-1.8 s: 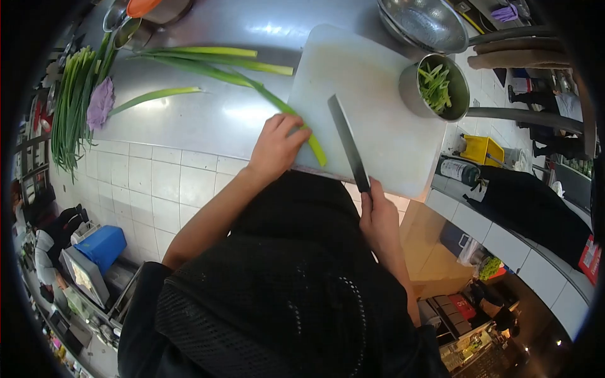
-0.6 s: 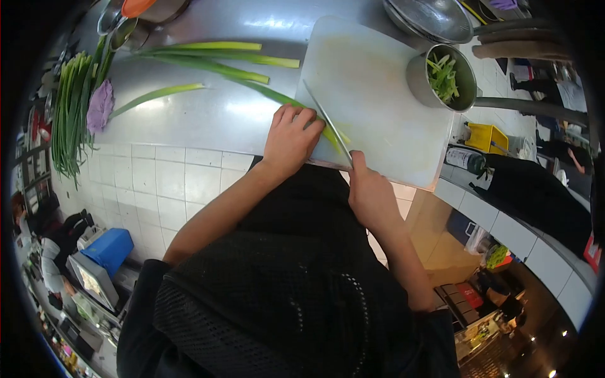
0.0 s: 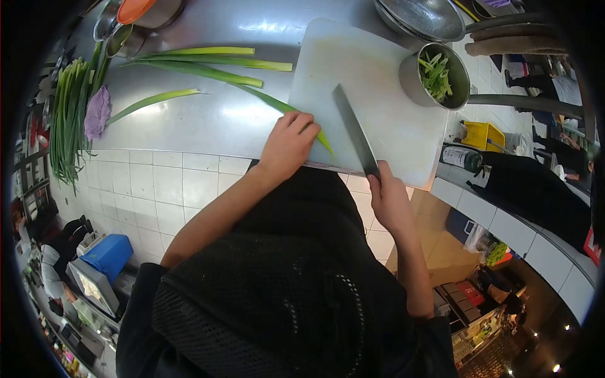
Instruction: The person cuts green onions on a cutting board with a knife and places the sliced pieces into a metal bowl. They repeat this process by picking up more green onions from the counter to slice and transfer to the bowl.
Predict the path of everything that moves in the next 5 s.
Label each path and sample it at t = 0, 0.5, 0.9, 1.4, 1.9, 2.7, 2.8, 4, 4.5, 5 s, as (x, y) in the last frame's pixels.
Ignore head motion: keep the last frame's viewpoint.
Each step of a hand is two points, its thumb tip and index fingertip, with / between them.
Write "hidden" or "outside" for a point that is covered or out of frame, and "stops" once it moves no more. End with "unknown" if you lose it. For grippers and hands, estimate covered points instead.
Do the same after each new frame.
kitchen knife: (357, 133) (327, 139) (318, 125) (360, 134) (333, 142) (377, 127) (348, 131) (350, 124) (339, 147) (328, 135)
green onion stalk: (285, 109) (285, 109) (280, 107) (309, 123) (308, 126) (325, 129) (325, 129) (318, 124) (313, 121) (302, 112)
pile of green onion slices: hidden (356, 137) (356, 137) (356, 137) (356, 137) (396, 133) (388, 132) stops
left hand: (308, 136)/(316, 126) (308, 139)/(317, 128) (306, 136)/(314, 124) (319, 147)/(328, 139) (315, 146)/(324, 136) (329, 143)/(332, 134) (325, 143)/(333, 135) (324, 146)/(332, 139) (315, 137)/(321, 129) (308, 129)/(313, 121)
right hand: (368, 178)/(370, 167) (346, 190)/(349, 174) (336, 164)/(341, 155) (375, 185)/(376, 173) (352, 200)/(353, 183) (391, 176)/(393, 163) (372, 184)/(372, 167) (369, 164)/(372, 156) (366, 205)/(366, 185) (347, 184)/(354, 177)

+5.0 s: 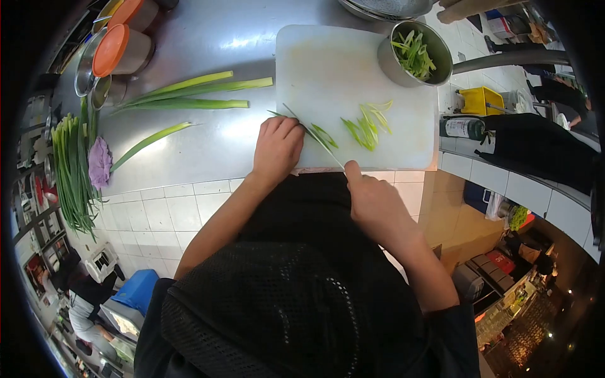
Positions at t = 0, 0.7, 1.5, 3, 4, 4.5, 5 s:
kitchen knife: (319, 141) (328, 131) (307, 151) (328, 147) (304, 118) (320, 136) (318, 138)
green onion stalk: (290, 123) (312, 138) hidden hidden hidden hidden hidden
green onion stalk: (147, 141) (147, 141) (143, 143) (254, 93) (261, 91) (275, 93) (272, 91)
left hand: (300, 138)/(303, 129) (306, 146)/(310, 137) (163, 141)/(165, 129) (301, 132)/(305, 123) (302, 135)/(305, 124) (306, 134)/(312, 103) (304, 134)/(309, 102)
right hand: (347, 184)/(353, 176) (364, 186)/(359, 161) (335, 187)/(335, 176) (359, 198)/(357, 179) (330, 160)/(334, 146) (331, 122)/(334, 116) (353, 119)/(352, 114)

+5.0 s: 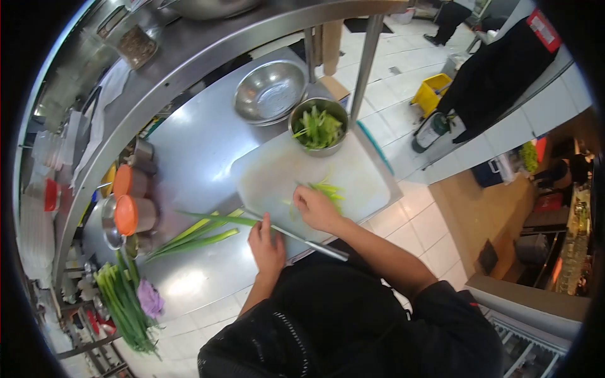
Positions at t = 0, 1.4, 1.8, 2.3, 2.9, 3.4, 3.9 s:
kitchen knife: (286, 232) (277, 225) (290, 239) (278, 232) (300, 215) (296, 238) (278, 230)
green onion stalk: (236, 220) (235, 225) (233, 224) (231, 223) (246, 229) (248, 229) (242, 230)
left hand: (278, 234)/(265, 213) (273, 235)/(270, 230) (273, 234)/(270, 230) (271, 235)/(269, 229) (286, 235)/(284, 229) (283, 239)/(281, 232) (279, 238)/(277, 232)
right hand: (302, 207)/(299, 204) (308, 246)/(305, 234) (321, 265)/(318, 252) (309, 255)/(309, 246) (328, 241)/(329, 231) (337, 263)/(330, 253) (315, 248)/(312, 241)

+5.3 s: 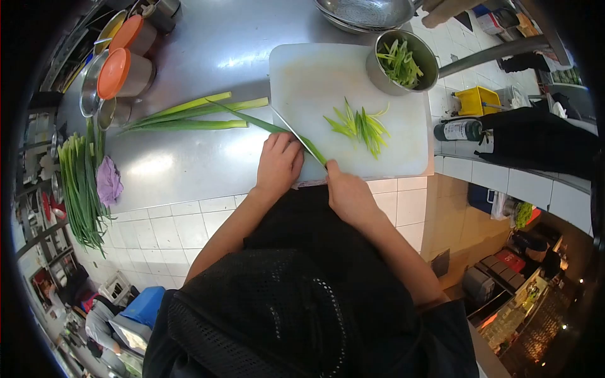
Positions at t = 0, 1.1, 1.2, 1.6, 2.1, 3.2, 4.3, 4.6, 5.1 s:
kitchen knife: (301, 140) (305, 138) (313, 152) (318, 144) (331, 143) (315, 141) (301, 139) (339, 133) (320, 147)
green onion stalk: (269, 128) (269, 129) (269, 129) (276, 132) (295, 138) (289, 136) (281, 131) (298, 139) (291, 135)
left hand: (298, 153)/(300, 145) (300, 153)/(303, 143) (301, 152)/(303, 142) (298, 146)/(294, 138) (309, 154)/(311, 147) (304, 151)/(299, 140) (299, 153)/(303, 145) (312, 158)/(314, 151) (302, 154)/(305, 144)
right hand: (334, 181)/(334, 171) (342, 179)/(338, 162) (346, 198)/(343, 182) (343, 180)/(344, 169) (358, 185)/(359, 175) (342, 179)/(343, 168) (333, 179)/(335, 169) (359, 169)/(361, 157) (355, 199)/(351, 181)

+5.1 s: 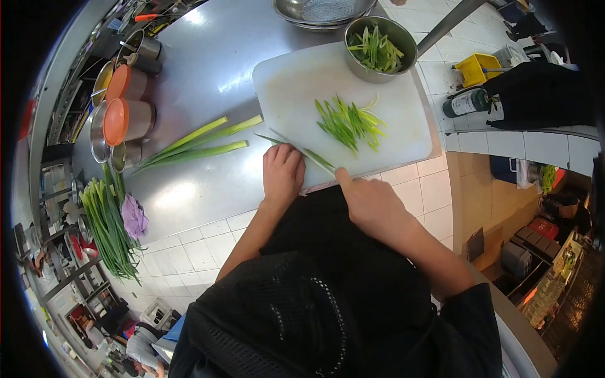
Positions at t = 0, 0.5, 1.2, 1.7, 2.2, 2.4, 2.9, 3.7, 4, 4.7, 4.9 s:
kitchen knife: (306, 153) (292, 141) (300, 139) (305, 161) (285, 143) (288, 157) (285, 126) (316, 101) (316, 101) (315, 101) (315, 107)
green onion stalk: (286, 146) (290, 147) (286, 146) (289, 151) (289, 148) (281, 148) (274, 144) hidden hidden hidden hidden
left hand: (301, 161)/(301, 152) (297, 161)/(298, 152) (295, 158)/(295, 151) (294, 160)/(296, 152) (286, 159)/(287, 152) (280, 155)/(280, 147) (268, 151)/(268, 142) (341, 150)/(339, 138) (232, 139)/(234, 128) (236, 161)/(237, 147) (234, 159)/(235, 143)
right hand: (354, 196)/(347, 179) (337, 171)/(329, 157) (337, 163)/(335, 151) (350, 210)/(343, 192) (331, 182)/(321, 164) (335, 202)/(326, 181) (308, 149)/(311, 139) (351, 147)/(351, 135) (459, 96)/(465, 90) (366, 142)/(355, 118) (351, 142)/(350, 121)

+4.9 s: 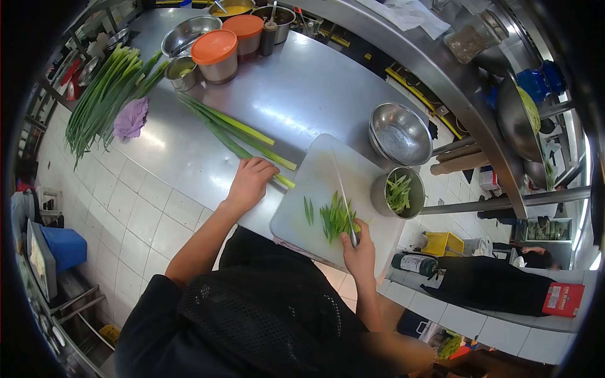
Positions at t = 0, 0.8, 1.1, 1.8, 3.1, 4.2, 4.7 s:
kitchen knife: (344, 198) (344, 212) (329, 213) (316, 234) (356, 205) (345, 199) (317, 211)
thick green onion stalk: (240, 151) (277, 183) (274, 178) (272, 176) (275, 182) (271, 175) (271, 175)
left hand: (264, 178)/(277, 170) (301, 227)/(305, 222) (299, 224)/(303, 217) stops
right hand: (345, 236)/(354, 223) (340, 249)/(347, 240) (332, 250)/(337, 244) (329, 275)/(334, 264) (386, 232)/(386, 224) (357, 237)/(363, 225) (323, 252)/(328, 241)

